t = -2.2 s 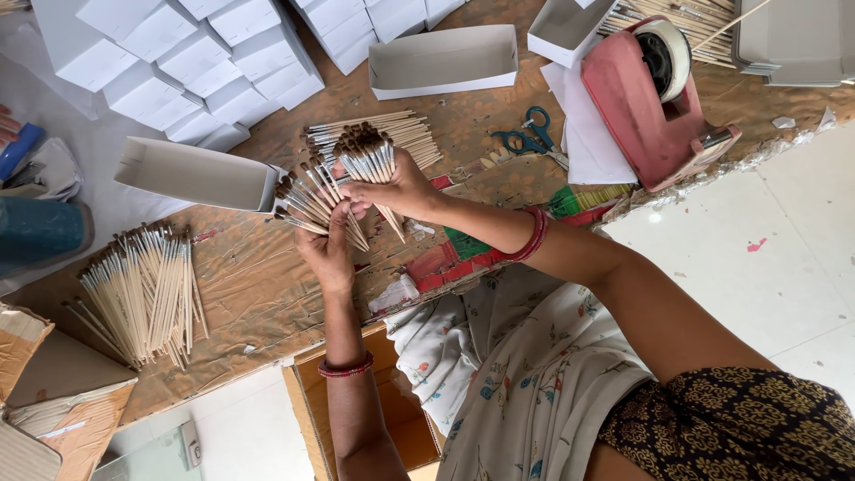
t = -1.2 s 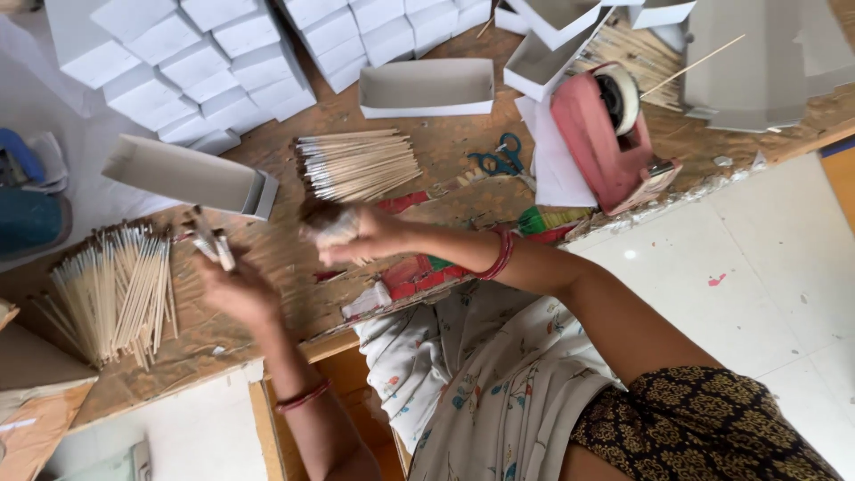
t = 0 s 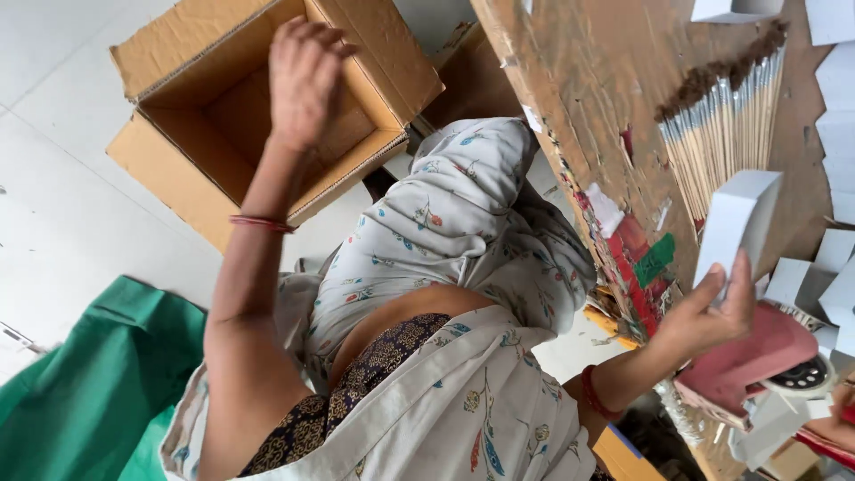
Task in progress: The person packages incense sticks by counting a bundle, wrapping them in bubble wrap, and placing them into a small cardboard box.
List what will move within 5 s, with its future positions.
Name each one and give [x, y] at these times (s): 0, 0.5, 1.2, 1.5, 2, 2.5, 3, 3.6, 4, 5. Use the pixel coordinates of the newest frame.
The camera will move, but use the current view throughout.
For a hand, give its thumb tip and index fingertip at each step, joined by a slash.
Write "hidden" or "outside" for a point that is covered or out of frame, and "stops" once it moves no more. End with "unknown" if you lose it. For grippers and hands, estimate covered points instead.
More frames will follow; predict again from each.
white cardboard box tray: [735, 234] [683, 305] [683, 305] [683, 305] [683, 305] [683, 305] [676, 302] [709, 410] [709, 410] [702, 434]
bubble wrap sheet: hidden [354, 134] [345, 112] [337, 88] [371, 165] [564, 294] [568, 314] [620, 324] [638, 311] [633, 335]
left hand: [344, 78]/[358, 60] [335, 172]/[320, 168] [321, 88]/[313, 80] [300, 88]/[304, 85] [332, 185]/[327, 129] [501, 361]/[554, 302] [584, 278]/[604, 275] [619, 280]/[613, 275] [586, 282]/[624, 281] [586, 343]/[606, 312]
right hand: [726, 268]/[750, 251] [518, 199]/[507, 180] [631, 249]/[605, 251] [565, 216]/[548, 228] [422, 197]/[429, 129] [561, 306]/[556, 259] [626, 334]/[649, 324] [656, 367]/[721, 362] [636, 324]/[673, 337] outside

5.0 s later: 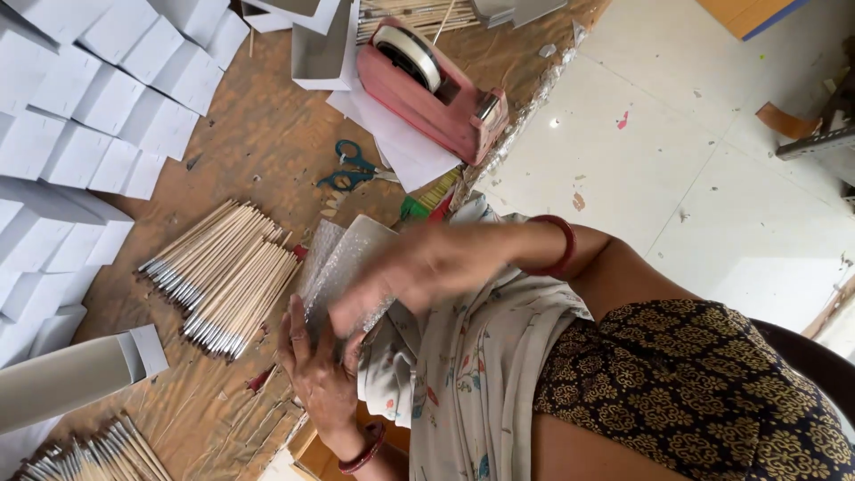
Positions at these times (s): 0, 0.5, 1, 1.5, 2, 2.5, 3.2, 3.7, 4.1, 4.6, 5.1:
thick bundle of wooden brushes: [243, 302] [243, 302] [243, 302] [243, 302] [243, 302] [243, 302] [243, 288] [277, 188] [325, 318] [348, 272] [357, 273]
white cardboard box tray: [350, 274] [355, 280] [334, 297] [331, 304] [322, 332] [319, 325] [338, 299] [329, 290] [319, 312] [340, 285] [344, 287]
bubble wrap sheet: [341, 271] [351, 279] [345, 287] [327, 276] [322, 300] [334, 302] [357, 294] [331, 285] [298, 285] [305, 281] [310, 285]
white paper slip: hidden [355, 116] [378, 148] [340, 292] [345, 305] [333, 296] [349, 288] [343, 282] hidden hidden hidden
left hand: [363, 328]/[333, 308] [364, 330]/[337, 310] [353, 335]/[334, 314] [318, 327]/[318, 340] [375, 326]/[328, 323] [368, 319]/[330, 303] [362, 329]/[332, 301] [374, 328]/[323, 305] [306, 363]/[270, 330] [331, 326]/[341, 295] [378, 323]/[342, 290]
right hand: [427, 292]/[377, 305] [375, 134]/[373, 124] [369, 140]/[365, 134] [359, 325]/[333, 305] [361, 291]/[350, 289] [317, 289]/[303, 278] [258, 272]/[235, 268] [280, 237]/[259, 226] [360, 315]/[316, 297] [500, 344]/[430, 390] [401, 144]/[390, 142]

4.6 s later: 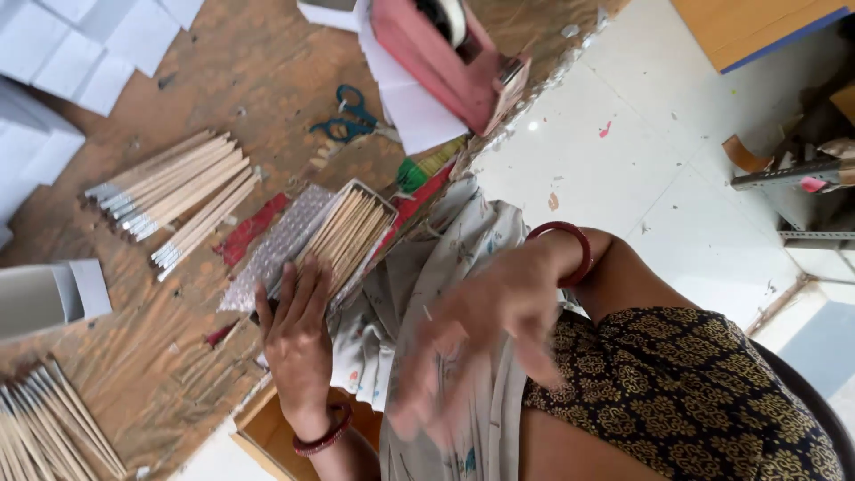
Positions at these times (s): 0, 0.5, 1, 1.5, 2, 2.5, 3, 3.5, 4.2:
thick bundle of wooden brushes: [337, 243] [346, 245] [348, 246] [345, 248] [345, 247] [346, 251] [346, 249] [315, 270] hidden
white cardboard box tray: [330, 257] [335, 258] [335, 259] [332, 261] [331, 260] [332, 262] [332, 262] [309, 283] [306, 274]
bubble wrap sheet: [287, 247] [292, 252] [293, 256] [287, 259] [288, 256] [287, 262] [285, 261] [269, 284] [279, 297]
white paper slip: hidden hidden hidden hidden hidden hidden [393, 113] [371, 243] [353, 280]
left hand: [311, 299]/[327, 267] [364, 301]/[328, 262] [370, 303]/[325, 260] [370, 304]/[323, 261] [368, 304]/[322, 261] [368, 306]/[321, 264] [366, 308]/[321, 265] [344, 323]/[301, 273] [314, 293]/[309, 288]
right hand: [529, 347]/[442, 388] [407, 110]/[395, 106] [406, 118]/[411, 113] [405, 119]/[403, 105] [395, 124]/[398, 122] [392, 182]/[374, 171] [393, 108]/[395, 100] [364, 192]/[358, 188] [328, 269]/[326, 249]

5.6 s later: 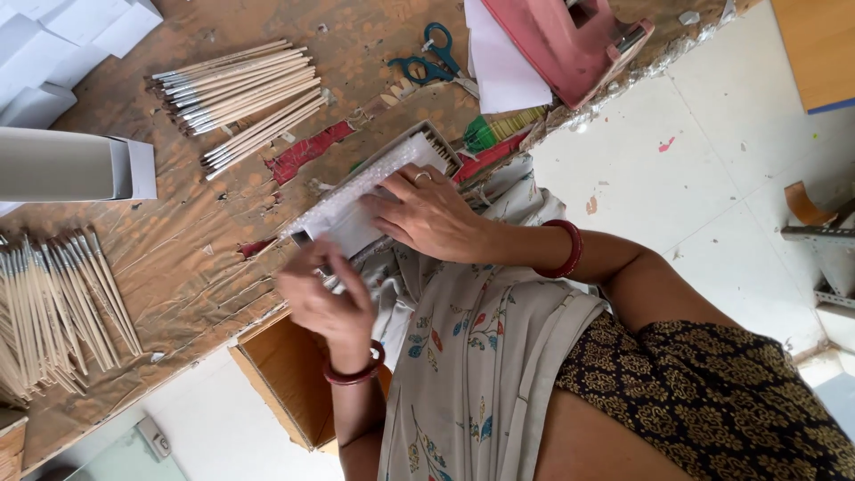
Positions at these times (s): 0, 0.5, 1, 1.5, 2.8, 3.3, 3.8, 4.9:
bundle of wooden brushes: [243, 99] [243, 99] [225, 103] [217, 71] [383, 181] [407, 169] [407, 183] hidden
white cardboard box tray: [377, 194] [372, 189] [362, 184] [365, 188] [368, 188] [382, 187] [387, 194] [367, 200]
bubble wrap sheet: [354, 198] [337, 184] [324, 172] [338, 168] [332, 168] [348, 162] [355, 163] [330, 180]
white paper slip: [367, 211] [369, 197] [376, 176] [379, 171] hidden hidden hidden hidden
white paper slip: hidden hidden hidden hidden hidden hidden [486, 63] [375, 197]
left hand: [330, 240]/[311, 231] [394, 235]/[372, 190] [389, 219]/[370, 173] [398, 220]/[368, 175] [387, 220]/[365, 174] [399, 227]/[368, 176] [392, 222]/[380, 178] [365, 221]/[337, 192]
right hand: [375, 226]/[361, 199] [371, 187]/[362, 159] [250, 144]/[163, 66] [242, 88]/[206, 39] [396, 191]/[379, 147] [513, 235]/[458, 204] [494, 59]/[488, 45] [385, 204]/[374, 176]

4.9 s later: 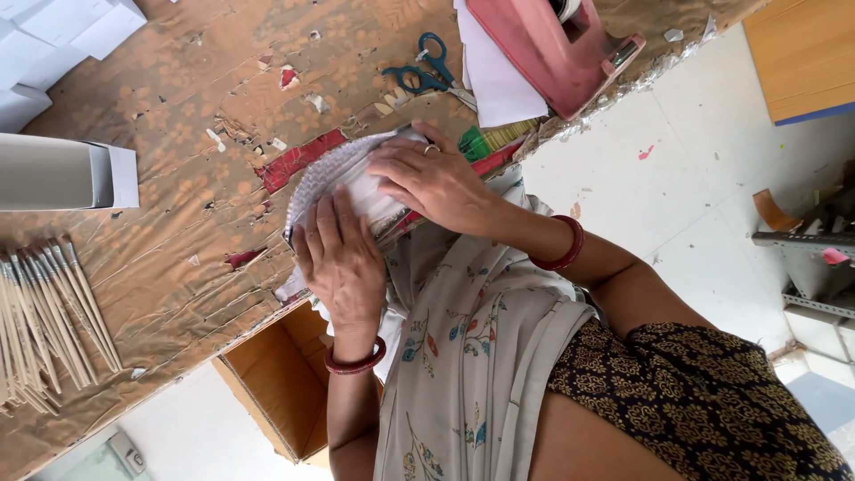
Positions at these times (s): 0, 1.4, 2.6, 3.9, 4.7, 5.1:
white cardboard box tray: [363, 194] [379, 178] [341, 223] [365, 175] [406, 190] [405, 146]
bubble wrap sheet: [327, 174] [376, 174] hidden hidden hidden hidden
white paper slip: [371, 191] [394, 165] hidden hidden hidden hidden
white cardboard box lid: hidden hidden [347, 212] [365, 162] [409, 178] [405, 136]
left hand: [362, 215]/[334, 185] [377, 213]/[376, 170] [359, 232]/[333, 224] unknown
right hand: [381, 199]/[370, 170] [377, 47]/[350, 16] [410, 221]/[355, 175] [322, 281]/[289, 249] [517, 163]/[512, 100] [562, 87]/[578, 51]

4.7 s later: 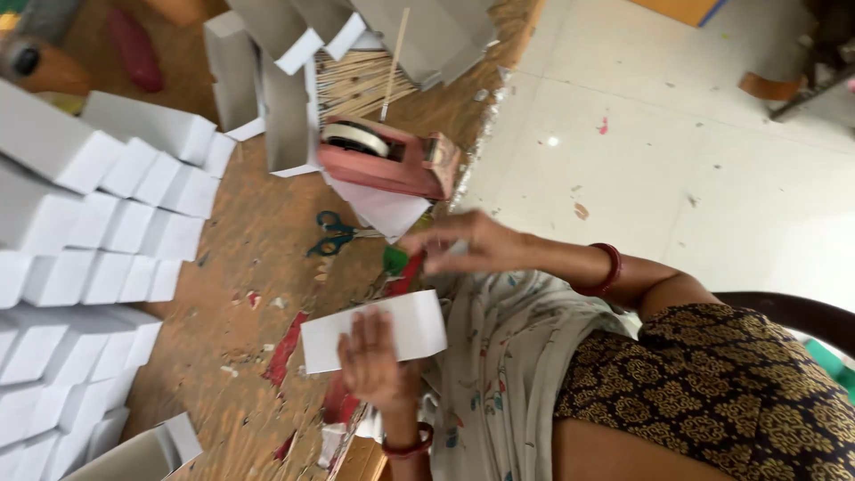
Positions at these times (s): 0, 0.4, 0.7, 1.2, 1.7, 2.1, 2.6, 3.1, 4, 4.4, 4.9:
white cardboard box tray: [377, 342] [326, 339] [347, 329] [389, 327] [394, 324] [358, 361] [395, 300] [400, 293] [393, 286] [384, 290] [374, 295]
white cardboard box lid: [374, 333] [322, 333] [344, 325] [386, 324] [392, 322] [354, 360] [394, 300] [399, 293] [392, 286] [383, 289] [373, 295]
left hand: [402, 335]/[380, 316] [309, 355]/[260, 362] [331, 343]/[308, 341] [413, 355]/[388, 349] [420, 387]/[400, 340] [364, 399]/[306, 400] [396, 338]/[385, 345] [399, 336]/[389, 333] [397, 334]/[363, 315] [395, 336]/[371, 322] [391, 346]/[343, 339]
right hand: [437, 274]/[405, 236] [433, 204]/[428, 175] [428, 201]/[429, 193] [464, 264]/[471, 258] [420, 323]/[448, 317] [403, 322]/[352, 305] [443, 191]/[452, 164] [463, 200]/[470, 197] [406, 312]/[407, 317] [405, 320]/[413, 315] [429, 225]/[446, 165]

